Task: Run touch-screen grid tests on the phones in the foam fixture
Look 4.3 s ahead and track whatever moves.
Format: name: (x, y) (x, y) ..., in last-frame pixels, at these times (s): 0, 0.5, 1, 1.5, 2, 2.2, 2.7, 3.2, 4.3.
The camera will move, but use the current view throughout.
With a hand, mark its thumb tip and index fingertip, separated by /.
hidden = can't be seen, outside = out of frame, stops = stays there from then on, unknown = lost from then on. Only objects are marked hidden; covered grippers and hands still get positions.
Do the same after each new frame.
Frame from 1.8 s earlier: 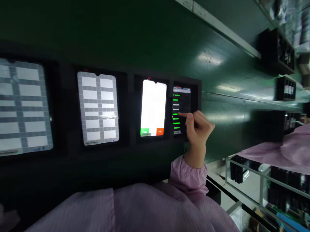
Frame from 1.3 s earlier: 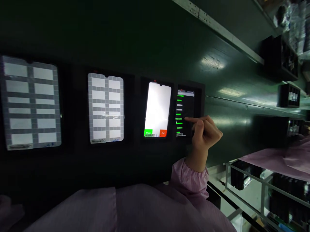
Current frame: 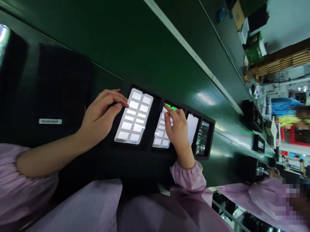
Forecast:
left hand: (120, 101)/(127, 107) (122, 102)/(127, 108) (123, 104)/(129, 109) (124, 105)/(129, 109) stops
right hand: (165, 114)/(159, 111) (162, 142)/(156, 148) (160, 155)/(160, 165) (171, 153)/(170, 164) (174, 147)/(173, 157) (175, 140)/(172, 148) (178, 126)/(173, 131) (174, 120)/(167, 118) (168, 149)/(167, 159)

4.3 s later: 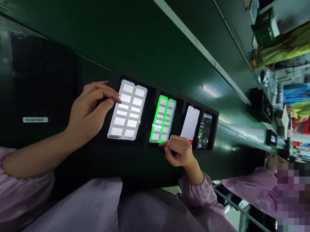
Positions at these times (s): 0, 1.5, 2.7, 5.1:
left hand: (114, 96)/(120, 103) (113, 96)/(120, 103) (114, 96)/(119, 103) (103, 92)/(114, 99)
right hand: (165, 144)/(165, 154) (170, 120)/(163, 121) (163, 100)/(157, 100) unknown

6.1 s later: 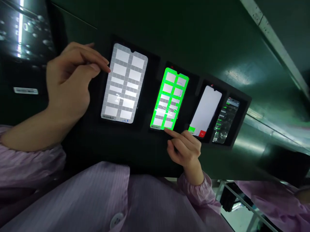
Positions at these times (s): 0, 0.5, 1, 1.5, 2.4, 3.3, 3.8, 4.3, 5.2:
left hand: (99, 68)/(107, 76) (100, 69)/(106, 75) (100, 66)/(107, 75) (100, 64)/(107, 75) (100, 65)/(109, 70) (98, 73)/(112, 86) (100, 73)/(112, 86) (97, 73)/(111, 86) (91, 69)/(110, 86)
right hand: (169, 137)/(170, 149) (160, 126)/(159, 140) (177, 121)/(175, 138) (161, 116)/(158, 126) (187, 106)/(180, 121) (178, 109)/(167, 113) (185, 110)/(175, 120) (164, 95)/(159, 110) (137, 54)/(137, 63)

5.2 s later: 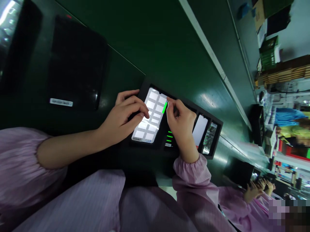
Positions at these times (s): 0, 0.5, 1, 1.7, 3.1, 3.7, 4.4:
left hand: (143, 110)/(146, 118) (142, 110)/(146, 118) (135, 105)/(139, 115) (130, 102)/(134, 109) (132, 105)/(138, 112) (134, 106)/(139, 113) (135, 106)/(140, 115)
right hand: (170, 102)/(164, 104) (156, 97)/(151, 98) (146, 115)/(143, 119) (135, 150)/(139, 156) (157, 142)/(153, 148) (165, 121)/(159, 127) (150, 118)/(148, 124)

